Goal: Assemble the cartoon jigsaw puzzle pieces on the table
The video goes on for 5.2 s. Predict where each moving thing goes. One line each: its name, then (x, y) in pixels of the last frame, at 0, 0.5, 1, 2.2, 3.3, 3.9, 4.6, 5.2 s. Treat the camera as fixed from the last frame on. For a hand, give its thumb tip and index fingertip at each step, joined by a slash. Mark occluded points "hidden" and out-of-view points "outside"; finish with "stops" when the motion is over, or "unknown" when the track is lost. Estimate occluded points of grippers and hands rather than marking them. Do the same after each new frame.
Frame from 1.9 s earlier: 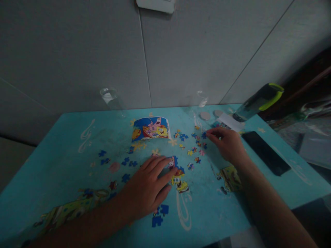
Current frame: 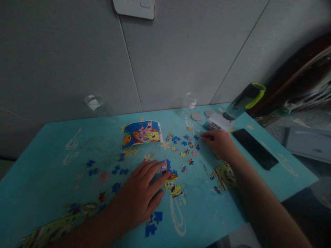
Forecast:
left hand: (160, 190)/(171, 174) (160, 190)/(172, 174) (160, 189)/(171, 175) outside/(129, 230) (106, 167)/(106, 165) (114, 172)/(119, 166) (114, 173)/(119, 168) (91, 163)/(97, 158)
right hand: (204, 138)/(200, 136) (197, 145)/(189, 145) (199, 141)/(192, 140) (193, 146)/(190, 141) (192, 146)/(189, 142) (190, 147)/(186, 144) stops

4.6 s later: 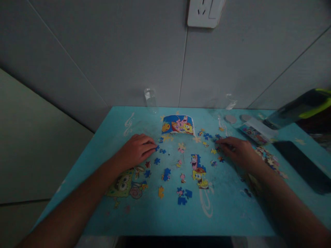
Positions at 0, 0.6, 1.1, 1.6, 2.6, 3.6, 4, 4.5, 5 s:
blue jigsaw piece: (216, 143) (216, 142) (197, 167) (188, 195) (196, 190) (203, 159) (170, 161) (150, 154) (144, 160)
left hand: (155, 151)/(158, 148) (142, 139)/(144, 137) (139, 136)/(140, 134) (155, 146)/(157, 145) (160, 152)/(164, 150) (87, 193)/(99, 185) (113, 172)/(118, 162) (115, 176)/(122, 167) (116, 178)/(122, 169)
right hand: (222, 146)/(216, 143) (222, 146)/(217, 143) (205, 172)/(196, 168) (194, 206)/(187, 199) (200, 191)/(191, 183) (205, 158)/(201, 154) (174, 162)/(174, 161) (152, 153)/(152, 154) (143, 141)/(145, 139)

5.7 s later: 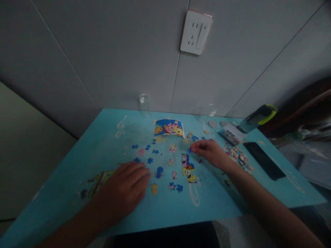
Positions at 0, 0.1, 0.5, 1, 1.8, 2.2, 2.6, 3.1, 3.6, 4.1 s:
blue jigsaw piece: (190, 149) (192, 155) (192, 158) (191, 156) (209, 139) (191, 162) (193, 168) (156, 147) (125, 128) (124, 129)
left hand: (146, 184)/(152, 176) (171, 179)/(175, 174) (186, 173)/(193, 167) (186, 176)/(191, 164) (188, 177)/(192, 164) (185, 172)/(189, 165) (185, 172)/(189, 174) (193, 190)/(195, 187) (125, 130)/(128, 127) (123, 130)/(126, 127)
right hand: (190, 150)/(189, 150) (195, 154)/(193, 155) (196, 159)/(192, 160) (194, 156)/(191, 156) (210, 144)/(209, 141) (195, 169)/(193, 168) (197, 174)/(192, 173) (201, 167)/(195, 164) (199, 167)/(193, 165) (188, 185)/(182, 182)

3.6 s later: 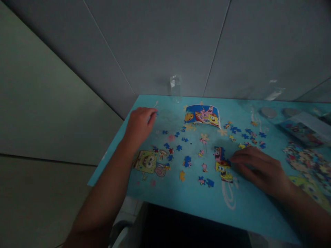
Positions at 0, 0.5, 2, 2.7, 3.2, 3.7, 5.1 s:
blue jigsaw piece: (156, 113) (155, 114) (172, 124) hidden hidden hidden hidden
blue jigsaw piece: (167, 146) (167, 146) (163, 145) (233, 143) (227, 150) (224, 149) (223, 150)
left hand: (156, 115)/(158, 112) (154, 115)/(156, 112) (171, 125)/(175, 123) (195, 146)/(198, 146) (193, 149)/(196, 148) (194, 152)/(198, 149) (193, 152)/(198, 150)
right hand: (238, 165)/(229, 161) (220, 182)/(213, 177) (169, 148)/(166, 148) (235, 145)/(231, 145) (231, 150)/(225, 148) (229, 150)/(223, 148) (227, 152)/(221, 148)

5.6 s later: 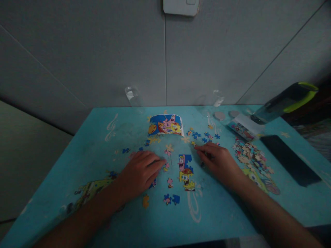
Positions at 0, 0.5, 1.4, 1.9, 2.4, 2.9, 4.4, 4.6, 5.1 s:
left hand: (160, 169)/(167, 163) (184, 164)/(190, 157) (180, 165)/(190, 157) (181, 164)/(189, 157) (181, 164)/(188, 157) (178, 160)/(187, 158) (121, 144)/(127, 136) (120, 141)/(126, 134) (124, 147)/(131, 135)
right hand: (199, 153)/(193, 150) (199, 158)/(193, 159) (199, 159)/(193, 159) (199, 159)/(193, 158) (202, 157)/(196, 155) (204, 153)/(199, 152) (205, 146)/(201, 143) (204, 146)/(200, 143) (213, 141)/(208, 136)

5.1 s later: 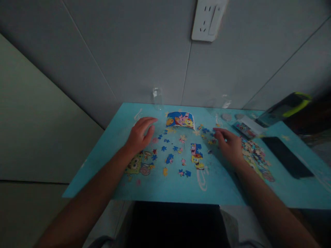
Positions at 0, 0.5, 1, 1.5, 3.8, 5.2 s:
left hand: (155, 129)/(159, 122) (209, 139)/(220, 109) (174, 140)/(181, 120) (97, 130)/(89, 119) (146, 124)/(147, 124) (152, 132)/(154, 131)
right hand: (220, 133)/(216, 130) (251, 136)/(223, 113) (264, 139)/(235, 120) (172, 113)/(147, 102) unknown

